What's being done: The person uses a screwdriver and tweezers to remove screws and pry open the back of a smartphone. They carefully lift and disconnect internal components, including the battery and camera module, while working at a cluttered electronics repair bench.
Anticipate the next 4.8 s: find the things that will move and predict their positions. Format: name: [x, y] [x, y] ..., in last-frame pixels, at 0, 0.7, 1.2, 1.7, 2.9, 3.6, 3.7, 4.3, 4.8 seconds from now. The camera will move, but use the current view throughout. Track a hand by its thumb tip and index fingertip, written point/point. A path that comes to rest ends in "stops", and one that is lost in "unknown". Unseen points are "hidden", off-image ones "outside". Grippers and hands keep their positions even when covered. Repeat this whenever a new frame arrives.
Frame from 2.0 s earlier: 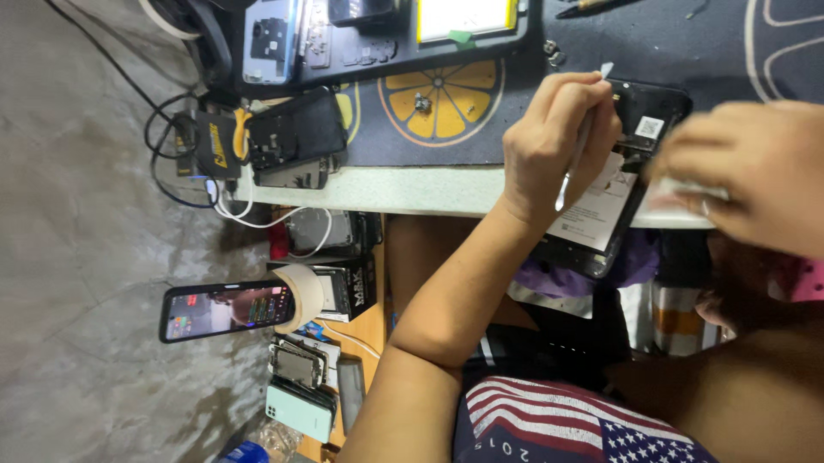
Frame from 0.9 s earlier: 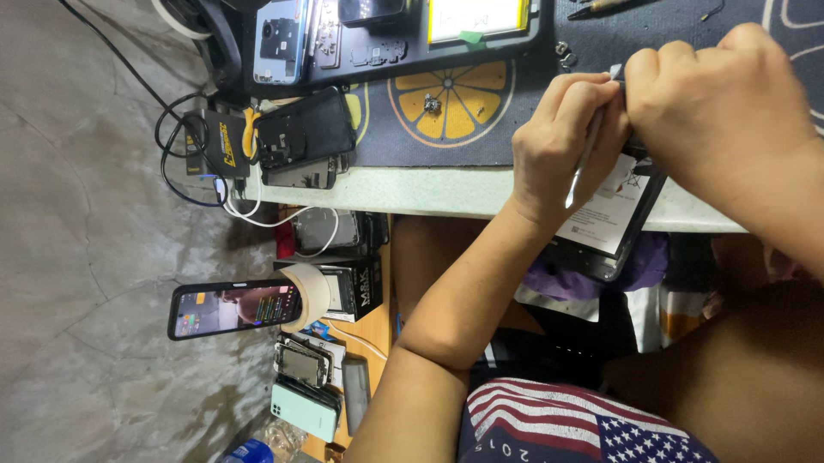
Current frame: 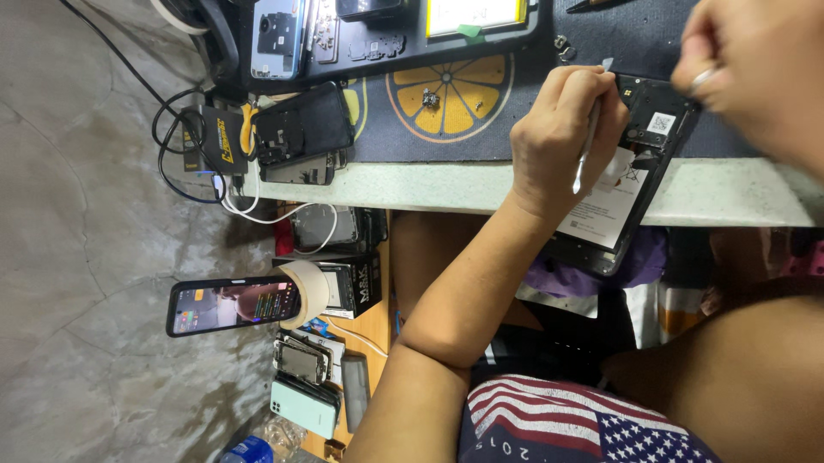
opened black smartphone with exposed battery: [622, 175] [622, 175] [619, 172] [637, 206] [637, 207] [636, 206] [635, 205] [640, 203] [642, 203]
thin metal pry tool: [591, 130] [587, 128] [559, 116] [553, 175] [548, 160] [547, 158] [549, 155] [549, 146] [558, 149]
left hand: [619, 86]/[608, 80] [619, 90]/[611, 81] [601, 87]/[598, 81] [594, 149]/[585, 142] [594, 137]/[576, 138] [598, 139]/[579, 136] [599, 140]/[582, 135] [602, 135]/[585, 130] [610, 133]/[591, 132]
right hand: [675, 55]/[694, 49] [647, 238]/[677, 213] [622, 252]/[600, 201] [677, 269]/[626, 242] [678, 261]/[632, 242] stops

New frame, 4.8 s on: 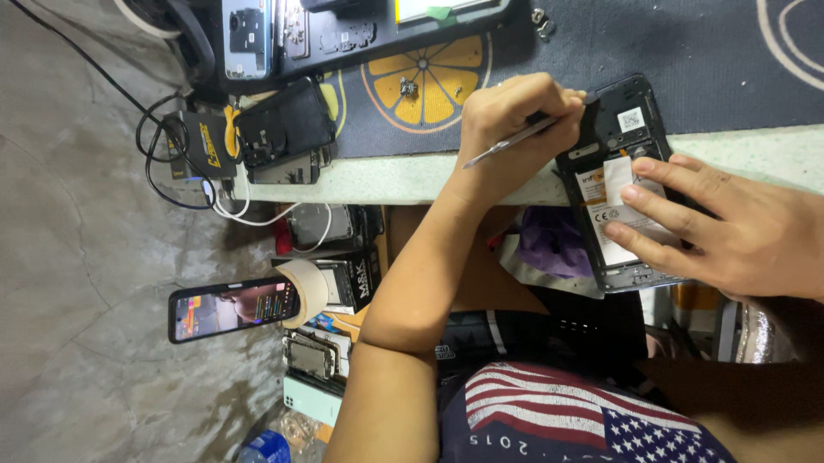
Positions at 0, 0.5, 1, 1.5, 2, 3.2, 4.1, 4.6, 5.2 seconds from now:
opened black smartphone with exposed battery: [618, 184] [615, 185] [601, 169] [583, 169] [566, 173] [595, 154] [604, 151] [602, 182] [603, 165]
thin metal pry tool: [524, 134] [534, 123] [557, 132] [544, 111] [445, 101] [440, 174] [458, 196] [457, 189] [463, 192]
left hand: [577, 112]/[555, 114] [596, 102]/[577, 102] [610, 107]/[599, 102] [604, 86]/[597, 68] [462, 64]/[483, 65] [481, 150]/[468, 143] [495, 164]/[479, 165] [506, 174]/[494, 163] [515, 183]/[497, 171]
right hand: [663, 238]/[611, 224] [656, 238]/[611, 226] [631, 233]/[584, 207] [610, 211]/[542, 186] [582, 222]/[542, 181] [568, 204]/[598, 104] [584, 208]/[625, 109] [604, 226]/[584, 149] [626, 228]/[575, 160]

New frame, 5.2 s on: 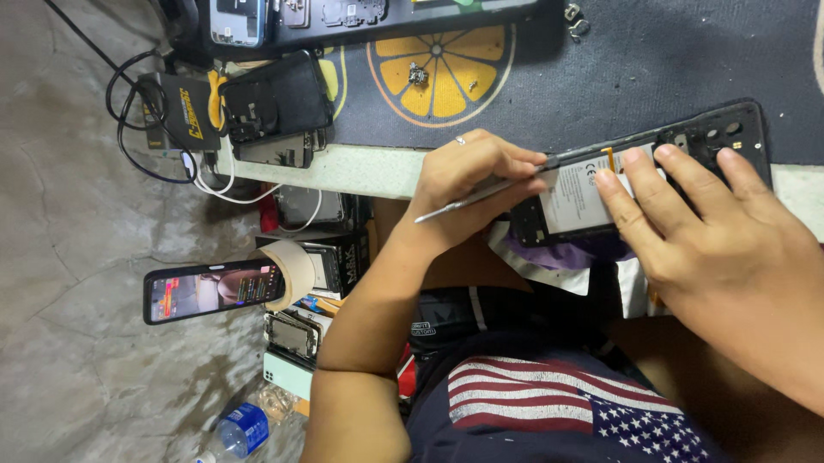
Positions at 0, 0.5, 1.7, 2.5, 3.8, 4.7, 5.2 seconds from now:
opened black smartphone with exposed battery: [640, 177] [644, 179] [649, 176] [654, 176] stops
thin metal pry tool: [480, 193] [466, 192] [492, 192] [497, 183] [522, 177] [549, 176] [541, 177]
left hand: [540, 188]/[522, 174] [539, 181]/[519, 177] [560, 175]/[538, 171] [568, 175]/[548, 164] [596, 163]/[583, 156] [620, 163]/[608, 153] [601, 167]/[595, 156]
right hand: [655, 248]/[611, 169] [650, 245]/[610, 172] [647, 243]/[613, 170] [647, 250]/[617, 172] [655, 248]/[627, 180] [656, 247]/[639, 191] [655, 244]/[632, 179]

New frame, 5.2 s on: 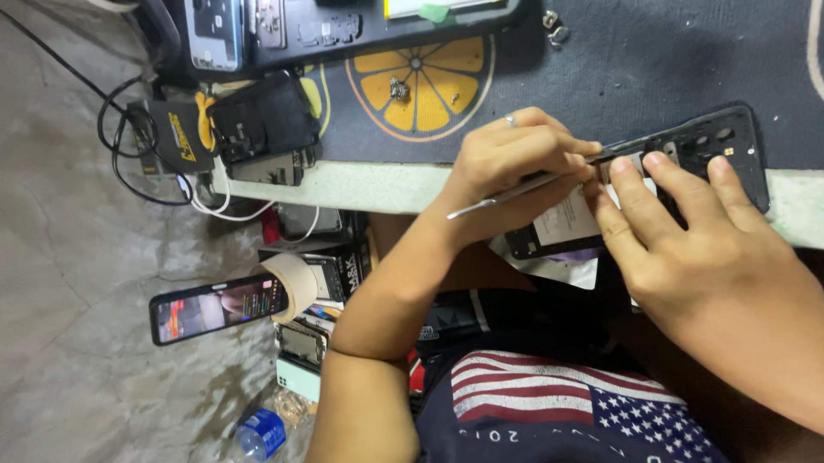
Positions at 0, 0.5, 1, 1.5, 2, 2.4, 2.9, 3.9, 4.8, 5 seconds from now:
thin metal pry tool: [516, 190] [481, 196] [477, 195] [484, 198] [504, 197] [495, 200] [510, 197] [522, 195] [526, 198] [550, 193]
left hand: [576, 177]/[568, 168] [547, 184]/[515, 185] [547, 175]/[523, 176] [550, 176]/[523, 177] [562, 176]/[558, 164] [559, 180]/[550, 170] [565, 177]/[556, 170] [588, 180]/[578, 168] [592, 179]/[583, 171] [610, 173]/[604, 162]
right hand: [636, 252]/[609, 186] [644, 235]/[596, 180] [638, 250]/[594, 181] [638, 253]/[594, 181] [640, 245]/[597, 180] [640, 248]/[601, 185] [640, 250]/[599, 183] [646, 252]/[610, 188] [647, 251]/[617, 189] [647, 260]/[623, 195]

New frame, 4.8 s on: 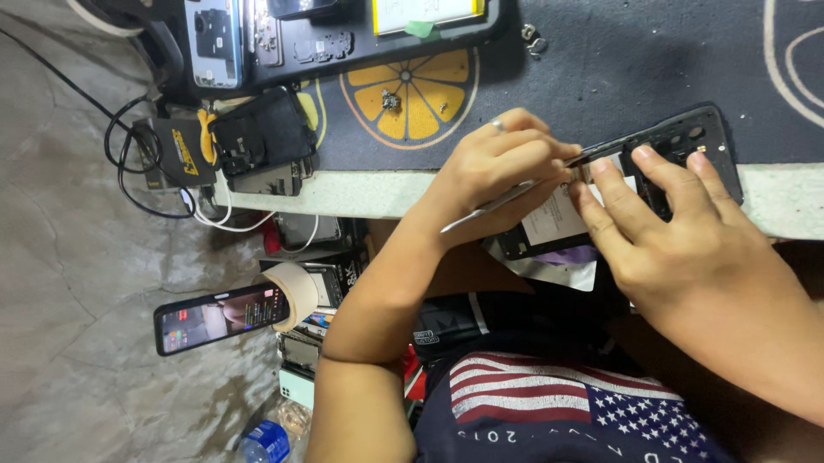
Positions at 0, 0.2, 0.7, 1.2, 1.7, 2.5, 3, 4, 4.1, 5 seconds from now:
opened black smartphone with exposed battery: [618, 184] [615, 184] [615, 181] [618, 182] [604, 183] [608, 181] [608, 183] [599, 164] [601, 166] [605, 167]
thin metal pry tool: [507, 198] [529, 193] [559, 179] [587, 163] [439, 219] [470, 212] [506, 195] [465, 213] [464, 216] [514, 156]
left hand: [568, 179]/[558, 171] [583, 172]/[576, 162] [608, 158]/[606, 145] [636, 148]/[643, 123] [488, 201]/[470, 198] [511, 193]/[503, 182] [544, 186]/[534, 174] [496, 170]/[482, 172] [495, 170]/[481, 172] [536, 115]/[529, 105]
right hand: [622, 245]/[591, 187] [623, 254]/[597, 193] [626, 252]/[594, 187] [630, 254]/[589, 184] [608, 237]/[575, 180] [604, 241]/[573, 184] [600, 245]/[575, 186] [582, 213]/[586, 131] [581, 215]/[586, 133] [590, 217]/[586, 140]

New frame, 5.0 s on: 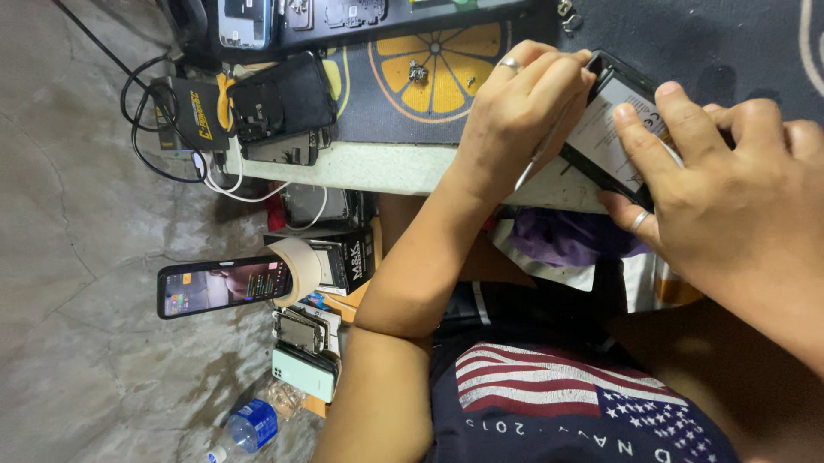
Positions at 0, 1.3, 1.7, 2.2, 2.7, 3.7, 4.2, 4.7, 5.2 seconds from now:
opened black smartphone with exposed battery: [644, 148] [596, 174] [606, 176] [584, 180] [593, 182] [592, 190] [594, 188] [590, 180] [595, 178]
thin metal pry tool: [551, 131] [505, 189] [512, 198] [497, 206] [504, 204] [514, 183] [522, 173] [531, 164] [476, 266]
left hand: [578, 90]/[575, 79] [537, 143]/[522, 146] [535, 162]/[522, 160] [531, 169]/[518, 166] [542, 170]/[529, 168] [556, 136]/[557, 122] [560, 129]/[563, 110] [566, 128]/[569, 103] [508, 226]/[495, 229]
right hand: [620, 199]/[628, 118] [571, 236]/[609, 132] [628, 295]/[597, 142] [565, 278]/[589, 149] [567, 282]/[598, 150] [575, 288]/[594, 153] [576, 292]/[595, 152] [570, 280]/[598, 148] [567, 271]/[594, 146]

